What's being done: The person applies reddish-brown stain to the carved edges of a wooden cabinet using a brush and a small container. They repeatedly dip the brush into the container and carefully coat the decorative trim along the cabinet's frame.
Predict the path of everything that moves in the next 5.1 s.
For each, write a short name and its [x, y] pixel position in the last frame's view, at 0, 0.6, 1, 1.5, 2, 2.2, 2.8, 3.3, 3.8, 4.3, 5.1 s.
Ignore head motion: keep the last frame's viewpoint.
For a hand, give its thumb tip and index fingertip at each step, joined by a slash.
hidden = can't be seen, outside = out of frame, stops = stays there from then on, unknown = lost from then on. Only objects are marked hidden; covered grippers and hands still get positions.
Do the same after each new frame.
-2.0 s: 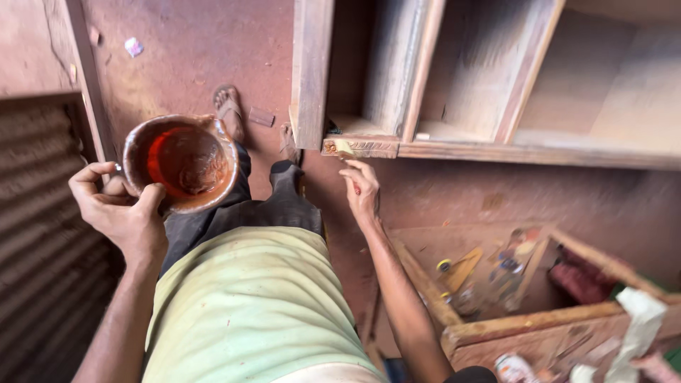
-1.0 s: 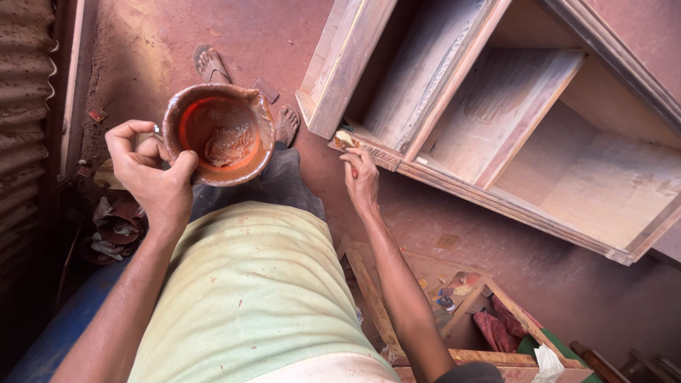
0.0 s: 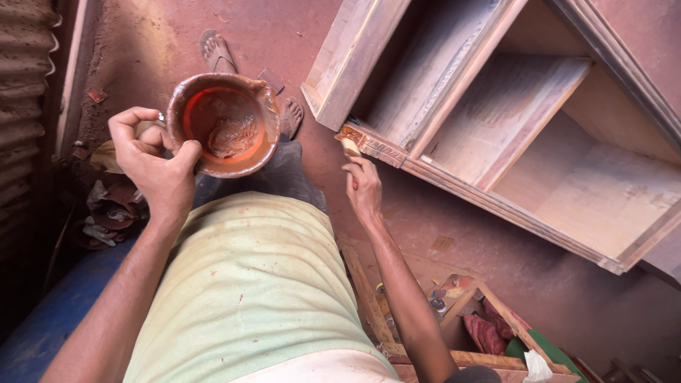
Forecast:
red-handled paintbrush: [352, 156] [355, 156] [362, 153] [357, 157] [358, 150] [359, 148] [373, 159] [408, 169] [407, 161] [396, 156] [407, 172]
left hand: [188, 142]/[155, 121] [182, 144]/[146, 125] [186, 144]/[154, 126] [187, 144]/[155, 124] [187, 146]/[155, 127] [187, 149]/[154, 128] [189, 152]/[157, 133] [192, 154]/[160, 135] [193, 152]/[160, 130] [197, 151]/[165, 131] [193, 157]/[164, 133]
right hand: [351, 171]/[347, 166] [356, 168]/[353, 163] [363, 157]/[367, 155] [356, 166]/[359, 163] [356, 162]/[355, 156] [356, 160]/[354, 154] [373, 173]/[368, 172] [410, 174]/[413, 170] [415, 162]/[416, 157] [402, 155]/[402, 151] [406, 180]/[407, 176]

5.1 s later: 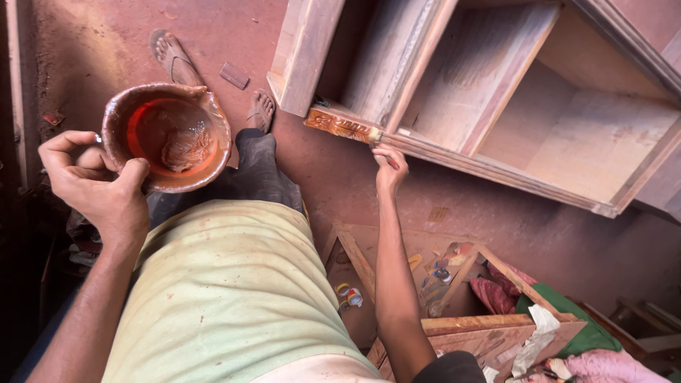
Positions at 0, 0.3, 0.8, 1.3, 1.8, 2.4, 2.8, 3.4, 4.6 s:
stain-coated cup with handle: [166, 137] [172, 138] [168, 137] [168, 138] [185, 140] [184, 140] [182, 139] [182, 145] [190, 138]
red-handled paintbrush: [381, 148] [384, 148] [396, 150] [402, 152] [369, 158] [377, 161] [373, 157] [377, 154] [381, 149]
small cigarette stub: [98, 138] [104, 138] [101, 138] [100, 139] [121, 137] [120, 138] [118, 137] [118, 144] [127, 137]
left hand: [135, 168]/[94, 147] [139, 163]/[97, 146] [138, 165]/[95, 148] [139, 163]/[96, 145] [151, 162]/[113, 144] [152, 163]/[114, 147] [150, 164]/[112, 148] [149, 167]/[112, 150] [154, 164]/[121, 144]
right hand: [381, 157]/[382, 153] [391, 153]/[392, 145] [406, 154]/[407, 148] [410, 159]/[409, 152] [370, 163]/[373, 157] [373, 173]/[368, 169] [376, 173]/[370, 169] [375, 167]/[373, 168] [377, 164]/[370, 162]

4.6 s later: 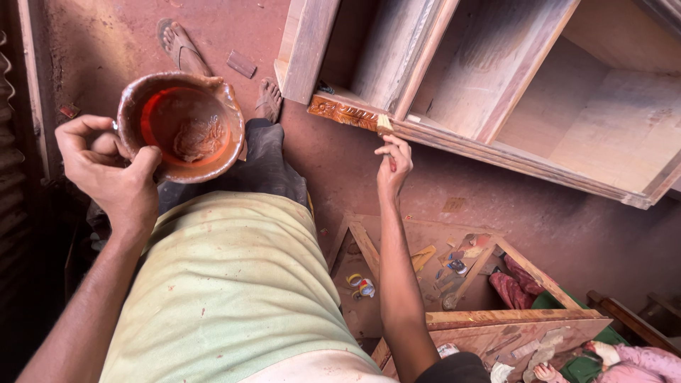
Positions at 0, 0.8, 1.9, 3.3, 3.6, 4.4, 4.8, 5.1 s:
stain-coated cup with handle: [181, 127] [181, 125] [181, 128] [186, 129] [182, 127] [183, 132] [164, 145] [148, 145]
red-handled paintbrush: [387, 136] [370, 136] [366, 145] [348, 131] [382, 134] [363, 99] [351, 72] [402, 98]
small cigarette stub: [115, 126] [116, 123] [115, 127] [122, 127] [117, 126] [118, 131] [100, 149] [83, 153]
left hand: [145, 154]/[108, 133] [148, 150]/[110, 134] [146, 154]/[109, 137] [153, 151]/[115, 134] [148, 151]/[112, 133] [150, 153]/[112, 138] [136, 162]/[93, 150] [125, 170]/[77, 158]
right hand: [383, 152]/[376, 150] [369, 148]/[363, 151] [368, 158]/[360, 159] [359, 149]/[349, 149] [380, 145]/[377, 145] [369, 91]/[371, 86] [353, 68]/[353, 62] [399, 82]/[395, 82]

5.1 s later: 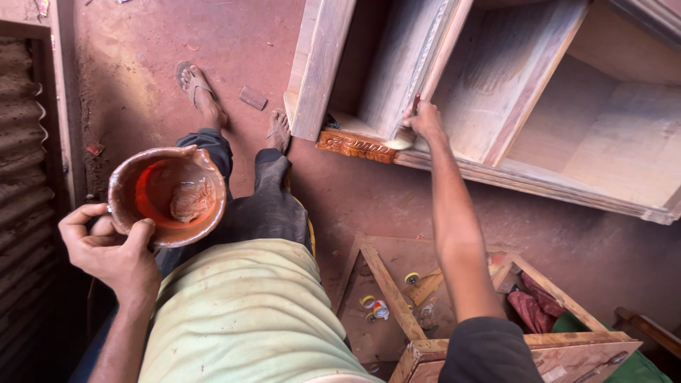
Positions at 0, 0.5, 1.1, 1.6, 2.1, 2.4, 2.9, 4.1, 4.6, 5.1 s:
stain-coated cup with handle: [167, 196] [183, 192] [187, 187] [195, 184] [205, 190] [211, 189] [206, 186] [258, 210] [304, 298] [341, 308]
red-handled paintbrush: [406, 130] [348, 113] [347, 117] [331, 157] [391, 168] [338, 148] [384, 158] [430, 156] [438, 171] [426, 175]
small cigarette stub: [110, 209] [127, 202] [126, 196] [135, 191] [146, 195] [153, 192] [149, 190] [211, 226] [278, 326] [321, 337]
left hand: [146, 220]/[104, 214] [162, 214]/[123, 205] [166, 211]/[121, 202] [171, 209]/[130, 199] [178, 211]/[139, 200] [183, 208]/[147, 198] [182, 205]/[144, 195] [242, 235]/[209, 233] [301, 322]/[278, 329] [341, 332]/[322, 342]
right hand: [402, 115]/[398, 115] [362, 108]/[366, 106] [352, 112]/[355, 110] [336, 165]/[337, 164] [380, 176]/[377, 173] [320, 172]/[318, 165] [387, 165]/[386, 169] [436, 165]/[433, 165] [439, 166]/[437, 165] [435, 180]/[433, 178]

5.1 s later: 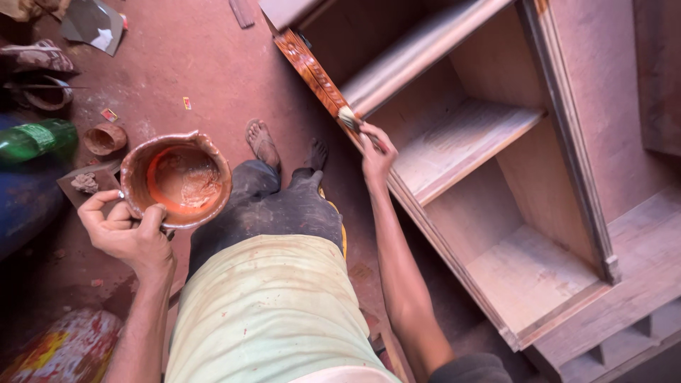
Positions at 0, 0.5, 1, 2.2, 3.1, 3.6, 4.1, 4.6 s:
stain-coated cup with handle: [176, 181] [261, 190] [251, 167] [293, 190] [316, 190] [316, 198] [343, 203] [392, 204]
red-handled paintbrush: [359, 127] [424, 211] [365, 137] [451, 247] [474, 273] [376, 148] [466, 263] [445, 249]
small cigarette stub: [121, 195] [214, 200] [206, 174] [254, 195] [282, 190] [283, 200] [304, 198] [354, 191]
left hand: [156, 210]/[117, 199] [241, 214]/[212, 205] [235, 191]/[203, 177] [279, 213]/[251, 199] [299, 210]/[278, 193] [301, 217]/[279, 203] [318, 214]/[300, 197] [363, 208]/[351, 189]
right hand: [365, 138]/[364, 134] [426, 204]/[427, 203] [368, 145]/[372, 145] [456, 238]/[456, 240] [471, 260]/[471, 259] [375, 143]/[377, 143] [466, 255]/[464, 254] [450, 232]/[449, 229]

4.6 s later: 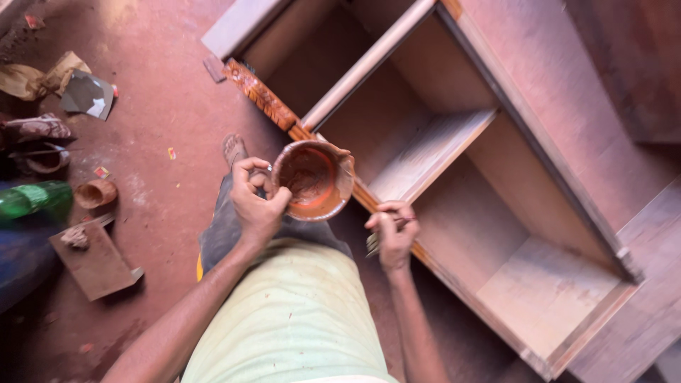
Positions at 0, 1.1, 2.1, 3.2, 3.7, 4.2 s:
stain-coated cup with handle: [311, 180] [414, 191] [415, 200] [422, 195] [386, 160] [347, 121]
red-handled paintbrush: [383, 231] [423, 242] [424, 253] [434, 244] hidden hidden
left hand: [282, 186]/[264, 166] [253, 172]/[268, 168] outside outside [190, 222]/[150, 209] [224, 320]/[217, 317]
right hand: [386, 213]/[383, 209] [431, 209]/[445, 224] [431, 218]/[439, 228] [437, 210]/[444, 218] unknown

